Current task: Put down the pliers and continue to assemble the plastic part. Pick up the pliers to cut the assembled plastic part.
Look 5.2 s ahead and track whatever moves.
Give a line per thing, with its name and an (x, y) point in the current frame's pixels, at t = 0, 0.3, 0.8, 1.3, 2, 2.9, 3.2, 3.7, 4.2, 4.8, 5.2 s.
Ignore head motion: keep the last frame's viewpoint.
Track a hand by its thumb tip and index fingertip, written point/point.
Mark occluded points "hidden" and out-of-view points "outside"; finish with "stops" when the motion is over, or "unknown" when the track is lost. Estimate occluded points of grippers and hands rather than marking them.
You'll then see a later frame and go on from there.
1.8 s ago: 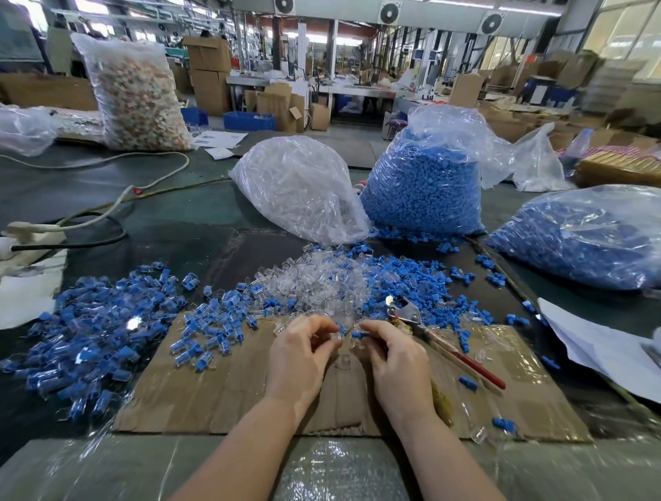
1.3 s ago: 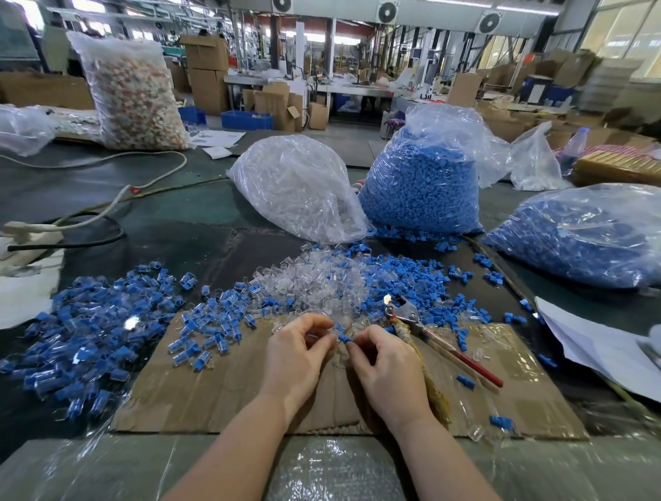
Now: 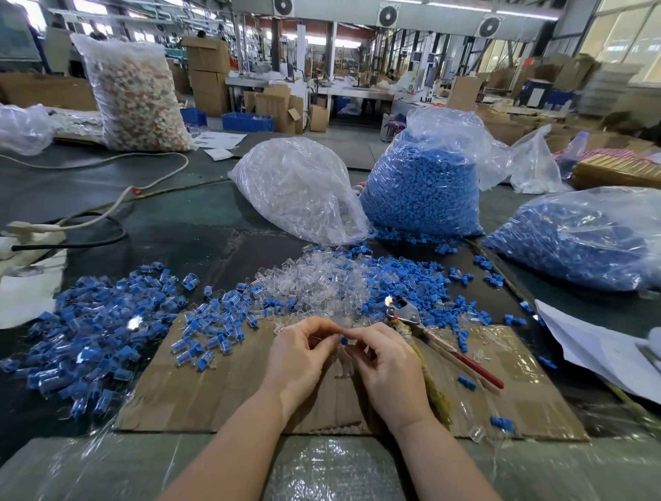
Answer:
pliers with red and yellow handles: (423, 338) (423, 338) (423, 338) (423, 338) (417, 333) (359, 336) (358, 335) (361, 336) (388, 332) (407, 333) (415, 336)
small blue plastic insert: (344, 341) (344, 340) (343, 341) (344, 339) (342, 334) (323, 306) (323, 305) (325, 307) hidden hidden hidden
left hand: (337, 337)/(347, 332) (342, 341)/(347, 334) (340, 341)/(343, 335) (342, 340)/(347, 333) (336, 338)/(341, 329) (318, 311)/(318, 303) (318, 308)/(318, 302) (320, 311)/(321, 303) (243, 301)/(248, 294) (320, 322)/(325, 316) (366, 366)/(359, 351)
right hand: (347, 348)/(341, 331) (345, 348)/(341, 335) (342, 348)/(342, 339) (343, 347)/(343, 339) (405, 345)/(441, 337) (366, 365)/(362, 359) (368, 364)/(366, 358) (363, 353)/(360, 359) (385, 346)/(397, 302) (390, 337)/(419, 309) (382, 328)/(387, 303)

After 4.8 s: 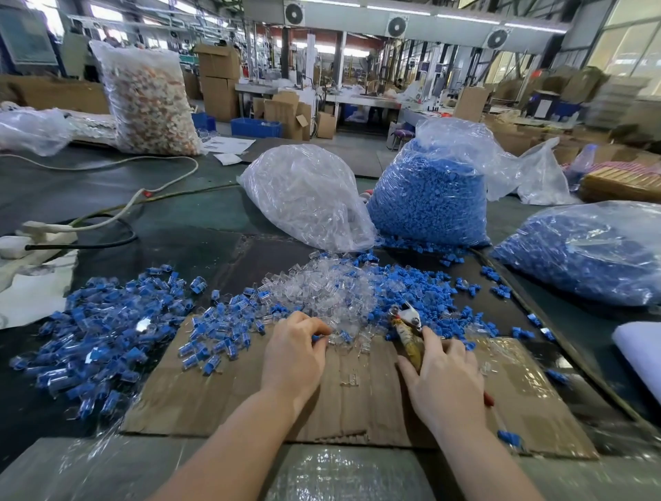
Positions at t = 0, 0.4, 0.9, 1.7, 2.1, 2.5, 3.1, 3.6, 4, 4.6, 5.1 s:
pliers with red and yellow handles: (415, 342) (424, 346) (424, 346) (424, 346) (424, 346) (424, 346) (424, 346) (424, 346) (424, 346) (416, 340) (401, 326)
small blue plastic insert: hidden hidden hidden (349, 336) (349, 338) (351, 344) (347, 348) (346, 348) (347, 350) (345, 349) (337, 324)
left hand: (327, 328)/(332, 322) (373, 375)/(366, 359) (357, 352)/(354, 340) (345, 348)/(347, 343) (343, 347)/(348, 341) (341, 348)/(349, 341) (338, 346)/(346, 340) (337, 343)/(346, 338) (340, 346)/(346, 342) (342, 349)/(346, 345) (334, 328)/(334, 323)
right hand: (398, 346)/(427, 318) (390, 336)/(394, 311) (396, 325)/(391, 329) (358, 343)/(353, 340) (360, 348)/(353, 334) (357, 349)/(350, 340) (344, 352)/(352, 363) (342, 354)/(346, 343) (345, 354)/(342, 343) (396, 343)/(440, 320) (393, 330)/(404, 344)

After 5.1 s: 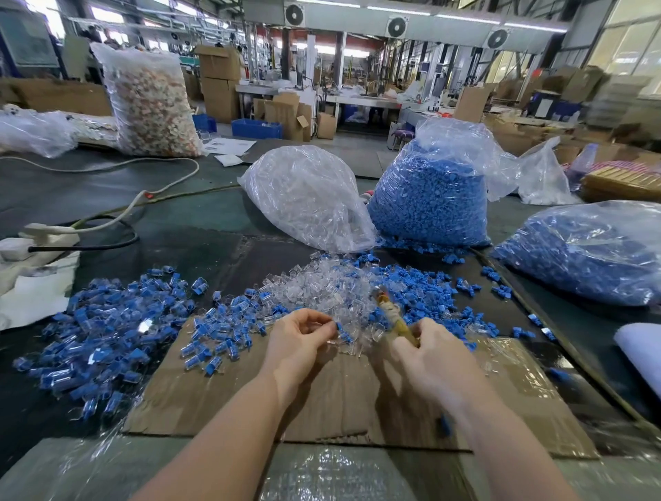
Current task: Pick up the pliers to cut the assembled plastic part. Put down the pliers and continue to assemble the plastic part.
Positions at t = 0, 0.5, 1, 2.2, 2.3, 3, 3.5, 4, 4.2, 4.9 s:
pliers with red and yellow handles: (401, 326) (369, 344) (369, 344) (422, 344) (424, 346) (431, 343) stops
left hand: (335, 329)/(334, 324) (327, 313)/(329, 311) (326, 310)/(328, 309) (255, 305)/(257, 298) (263, 309)/(262, 294) (333, 331)/(335, 319) (334, 332)/(336, 319) (356, 336)/(355, 324) (359, 341)/(363, 323) (362, 348)/(365, 332)
right hand: (393, 331)/(404, 345) (363, 359)/(369, 364) (372, 373)/(365, 364) (408, 348)/(431, 312) (406, 348)/(434, 314) (464, 340)/(445, 315) (448, 316)/(442, 312) (376, 329)/(373, 323) (361, 331)/(356, 325) (468, 341)/(461, 325)

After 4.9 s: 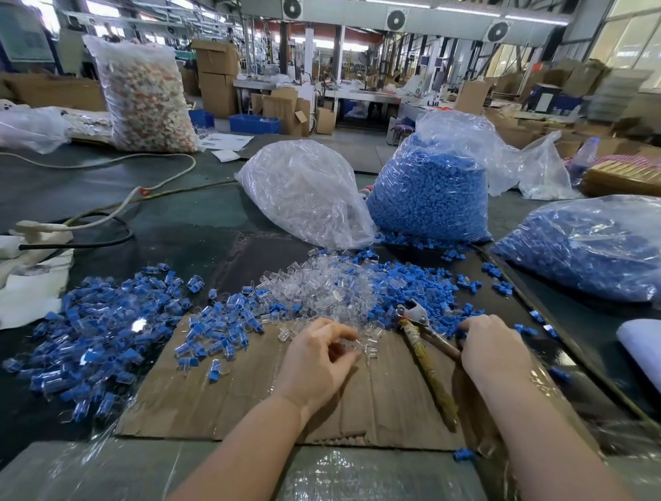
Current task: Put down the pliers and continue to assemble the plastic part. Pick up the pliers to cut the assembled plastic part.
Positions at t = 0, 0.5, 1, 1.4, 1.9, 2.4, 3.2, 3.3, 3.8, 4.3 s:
pliers with red and yellow handles: (431, 342) (431, 342) (431, 342) (431, 342) (431, 342) (431, 342) (425, 342) (424, 342) (378, 340) (378, 346)
small blue plastic insert: hidden hidden (356, 335) (353, 340) (349, 338) (352, 344) (349, 339) (348, 337) (341, 316) (338, 315)
small clear plastic housing: (354, 345) (356, 339) (344, 334) (347, 339) (344, 338) (345, 337) (346, 336) (345, 334) hidden hidden
left hand: (361, 348)/(364, 331) (354, 343)/(363, 325) (340, 331)/(348, 332) (346, 344)/(352, 336) (346, 341)/(352, 330) (348, 342)/(355, 338) (343, 339)/(349, 335) (342, 336)/(347, 333) (337, 319)/(339, 313) (332, 317)/(335, 313)
right hand: (469, 339)/(462, 323) (460, 318)/(458, 324) (362, 337)/(361, 341) (357, 344)/(362, 353) (350, 346)/(355, 347) (348, 351)/(348, 336) (409, 345)/(446, 336) (414, 346)/(444, 337) (373, 334)/(385, 362) (379, 374)/(371, 371)

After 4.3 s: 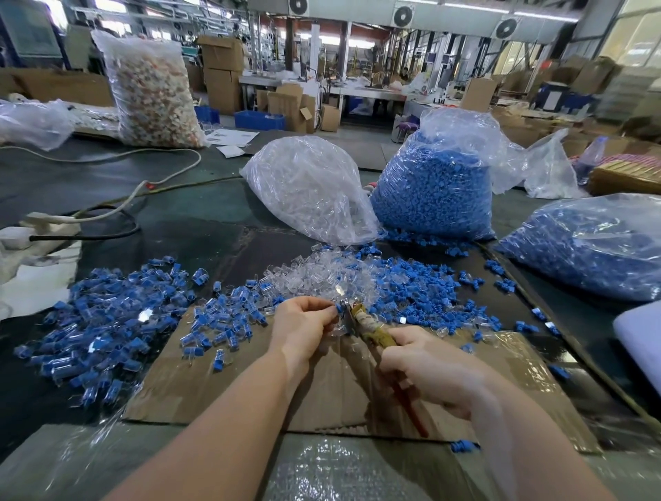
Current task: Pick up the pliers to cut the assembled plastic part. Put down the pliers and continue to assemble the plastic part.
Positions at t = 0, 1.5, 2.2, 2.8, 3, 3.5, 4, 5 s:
pliers with red and yellow handles: (378, 339) (417, 335) (430, 331) (432, 327) (436, 327) (438, 329) (445, 334) (445, 334)
heap of assembled blue and clear parts: (223, 317) hidden (207, 316) (186, 310) (191, 318) stops
handful of clear and blue plastic pieces: hidden hidden hidden hidden hidden (349, 297) (356, 295) (355, 312)
left hand: (334, 311)/(337, 307) (253, 294)/(258, 288) (263, 302)/(265, 278) (244, 289)/(241, 266) (284, 294)/(280, 265) (326, 306)/(317, 277) (343, 300)/(326, 272) (370, 329)/(354, 288)
right hand: (379, 366)/(371, 364) (409, 337)/(423, 305) (415, 330)/(439, 299) (417, 324)/(444, 296) (420, 325)/(447, 296) (420, 327)/(452, 302) (387, 317)/(385, 275) (378, 323)/(352, 302)

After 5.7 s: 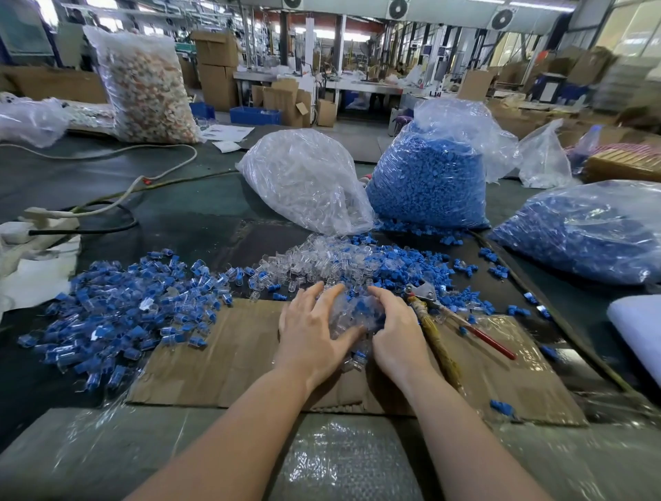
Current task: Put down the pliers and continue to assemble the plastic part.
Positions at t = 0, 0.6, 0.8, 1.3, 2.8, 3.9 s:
handful of clear and blue plastic pieces: (356, 312) (356, 331) (353, 326) stops
left hand: (362, 319)/(339, 277) (335, 313)/(336, 294) (334, 314)/(336, 296) (359, 349)/(350, 352) (363, 342)/(359, 332) (340, 318)/(344, 316)
right hand: (383, 326)/(368, 283) (395, 328)/(379, 297) (394, 331)/(374, 303) (392, 331)/(381, 317) (384, 318)/(378, 310) (356, 322)/(360, 331)

